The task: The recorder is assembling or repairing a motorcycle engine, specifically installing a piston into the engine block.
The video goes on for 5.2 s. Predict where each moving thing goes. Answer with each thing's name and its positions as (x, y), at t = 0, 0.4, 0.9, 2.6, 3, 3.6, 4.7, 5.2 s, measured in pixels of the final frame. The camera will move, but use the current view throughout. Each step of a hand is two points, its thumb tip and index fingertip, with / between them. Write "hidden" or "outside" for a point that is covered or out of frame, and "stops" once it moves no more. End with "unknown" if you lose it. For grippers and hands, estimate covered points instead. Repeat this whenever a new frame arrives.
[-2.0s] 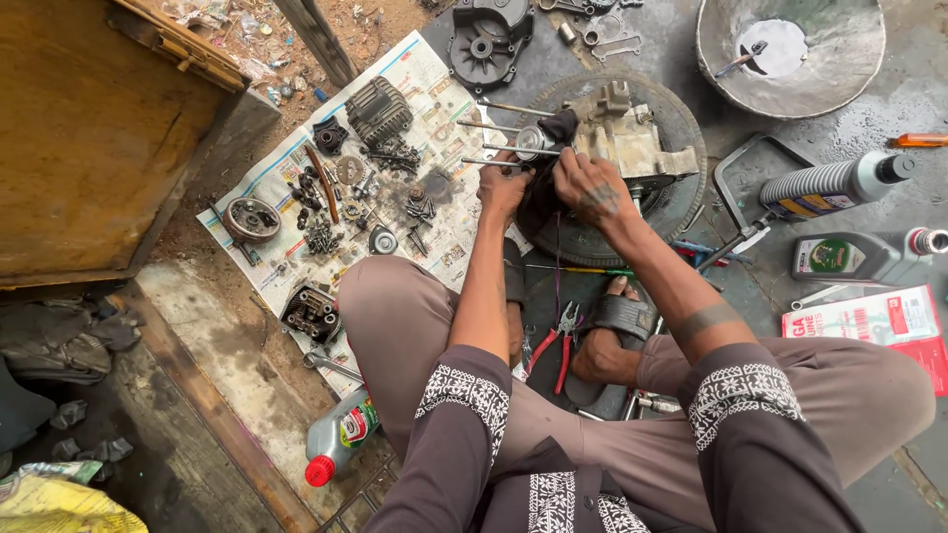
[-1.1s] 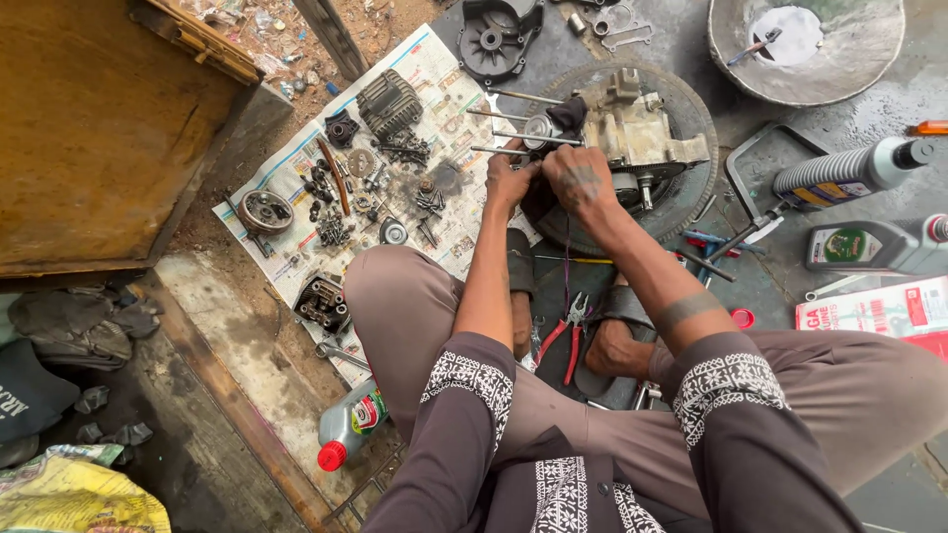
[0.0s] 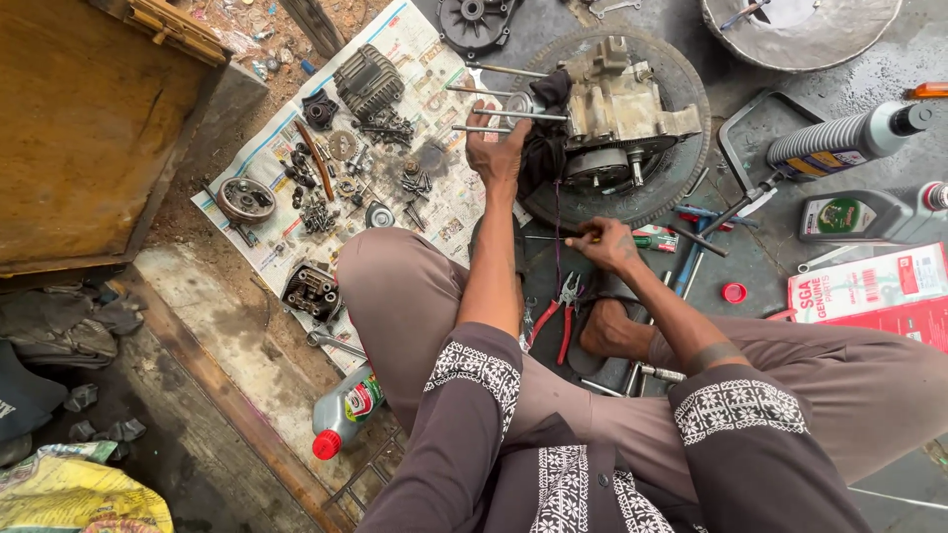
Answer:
thin purple cloth strip: (558, 230) (556, 236) (625, 141) hidden (611, 134) hidden hidden hidden
purple cloth: hidden hidden hidden (387, 405) (422, 344) (636, 226) (597, 169) (596, 173)
left hand: (534, 127)/(493, 101) (507, 116)/(464, 97) (509, 118)/(459, 115) (347, 403)/(333, 397) (443, 338)/(441, 334) (651, 221)/(650, 199) (558, 200)/(570, 166) (590, 197)/(568, 166)
right hand: (570, 238)/(584, 232) (550, 260)/(552, 270) (620, 139)/(611, 144) unknown

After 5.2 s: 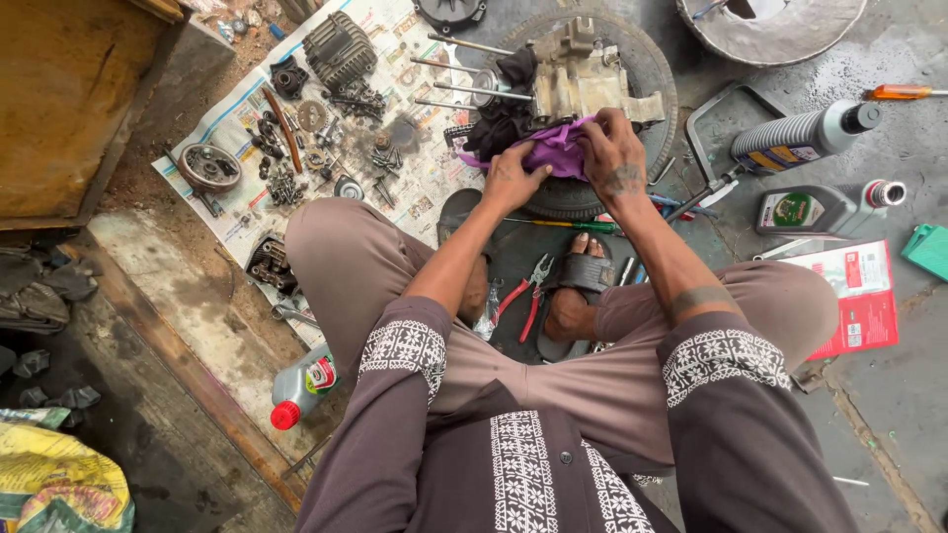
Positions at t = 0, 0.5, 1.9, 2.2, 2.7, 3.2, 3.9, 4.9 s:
engine crankcase with long studs: (579, 80) (579, 80) (591, 107) (594, 106) (593, 94) stops
silver piston: (483, 86) (483, 86) (483, 86) (483, 86) (483, 86) (493, 102) (505, 109) (525, 94)
black rag: (505, 113) (505, 113) (505, 113) (505, 113) (505, 113) (519, 134) (521, 149) (530, 106)
purple cloth: (557, 148) (565, 150) (585, 161) stops
left hand: (554, 174)/(535, 140) (531, 136)/(508, 145) (449, 53)/(443, 66) (448, 55)/(446, 74) (473, 96)/(465, 113) (499, 131)/(478, 87) (503, 144)/(497, 97) (519, 132)/(509, 80)
right hand: (587, 144)/(580, 126) (598, 151)/(593, 131) (651, 118)/(642, 123) (650, 114)/(647, 124) (630, 92)/(638, 87) (505, 184)/(513, 132) (527, 172)/(534, 135) (886, 133)/(916, 119)

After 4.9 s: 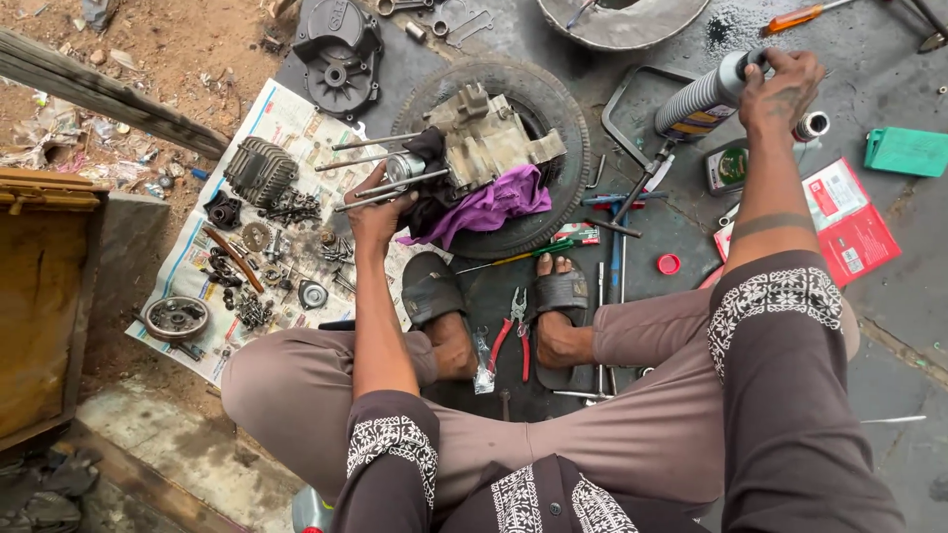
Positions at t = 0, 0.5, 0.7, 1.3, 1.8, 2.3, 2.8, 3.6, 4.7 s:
silver piston: (403, 169) (393, 179) (388, 177) (384, 173) (388, 167) stops
left hand: (415, 201)/(388, 158) (409, 200)/(378, 161) (406, 202)/(375, 165) (399, 199)/(378, 167) (401, 198)/(381, 160) (404, 191)/(378, 150) (398, 192)/(373, 150) (401, 190)/(373, 147) (397, 184)/(370, 144)
right hand: (747, 73)/(767, 52) (761, 39)/(762, 43) (674, 2)/outside (423, 199)/(417, 191) (418, 203)/(417, 189) (409, 191)/(411, 184) (408, 183)/(411, 181) (408, 178)/(412, 179) (409, 174)/(416, 175)

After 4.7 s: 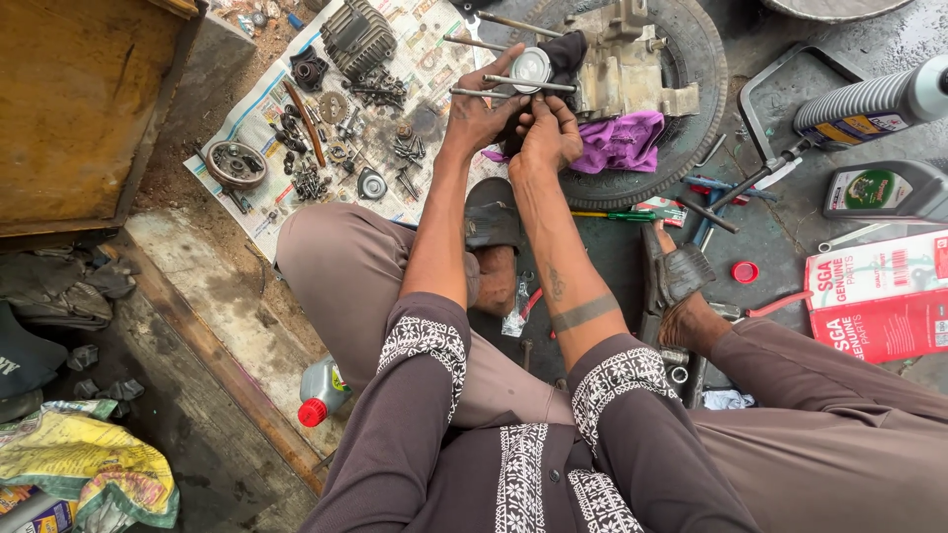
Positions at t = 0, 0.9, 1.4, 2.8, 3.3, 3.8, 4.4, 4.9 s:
left hand: (527, 100)/(518, 43) (519, 103)/(472, 93) (513, 91)/(497, 39) (504, 82)/(518, 35) (500, 80)/(520, 34) (507, 84)/(525, 36) stops
right hand: (540, 93)/(546, 96) (528, 107)/(538, 95) (527, 109)/(534, 96) (523, 87)/(517, 87) (526, 92)/(523, 86) (528, 95)/(531, 87) (523, 92)/(530, 92) (527, 88)/(540, 87)

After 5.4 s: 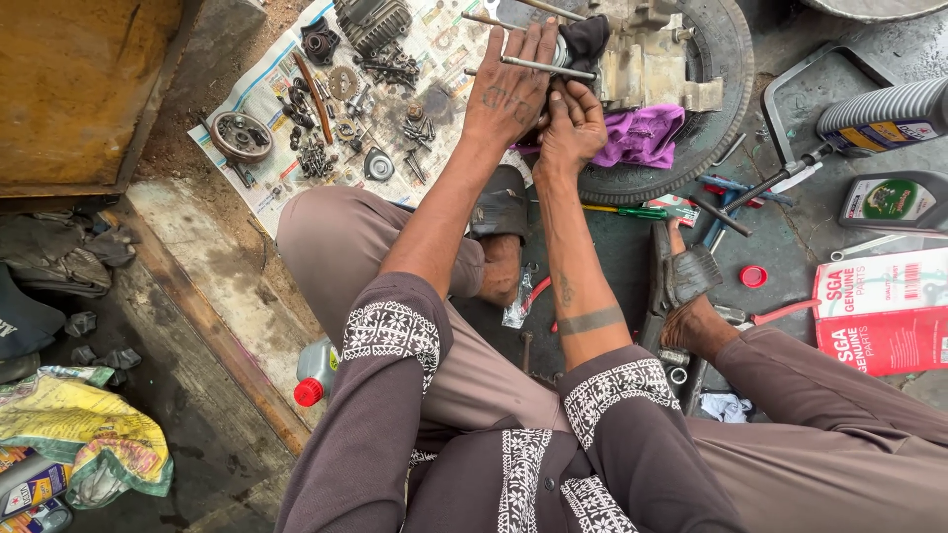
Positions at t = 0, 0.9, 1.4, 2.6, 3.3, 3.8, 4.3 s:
left hand: (544, 74)/(549, 12) (525, 76)/(548, 16) (527, 72)/(545, 17) (525, 74)/(541, 14) (528, 70)/(544, 14) (533, 74)/(546, 14) (540, 78)/(550, 48)
right hand: (558, 90)/(570, 84) (558, 102)/(570, 91) (559, 103)/(570, 94) (557, 112)/(572, 107) (555, 112)/(575, 110) (554, 113)/(573, 103) (631, 218)/(621, 219)

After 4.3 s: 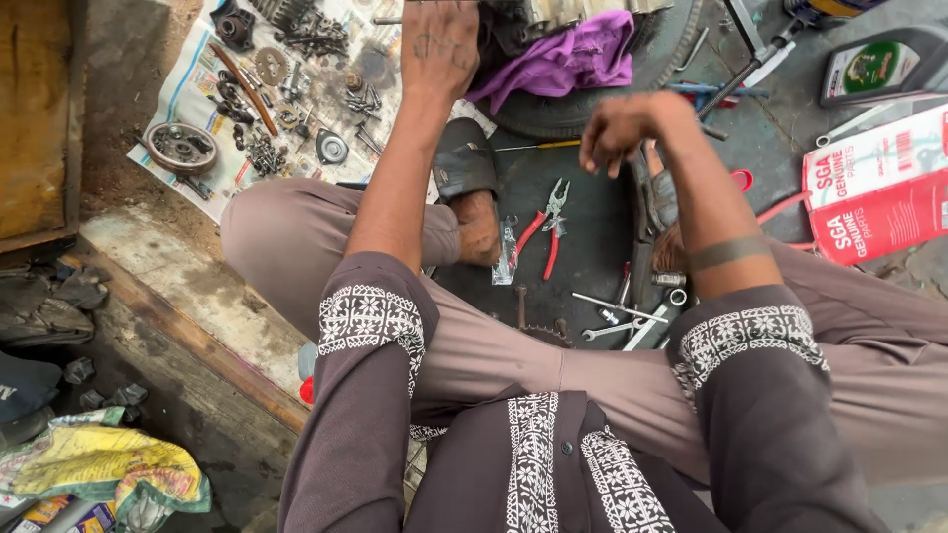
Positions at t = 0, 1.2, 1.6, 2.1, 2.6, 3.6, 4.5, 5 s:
cutting pliers with pinkish-red handles: (773, 215) (773, 215) (764, 227) (850, 198) outside (553, 80) (542, 77) (542, 71)
left hand: (459, 27)/outside (486, 11)/outside (473, 2)/outside (479, 13)/outside (493, 8)/outside (476, 1)/outside stops
right hand: (587, 156)/(578, 160) (819, 186)/(804, 174) (753, 248)/(758, 228) (894, 272)/(905, 244) outside (540, 100)/(534, 84) (545, 62)/(523, 73) (546, 49)/(525, 63)

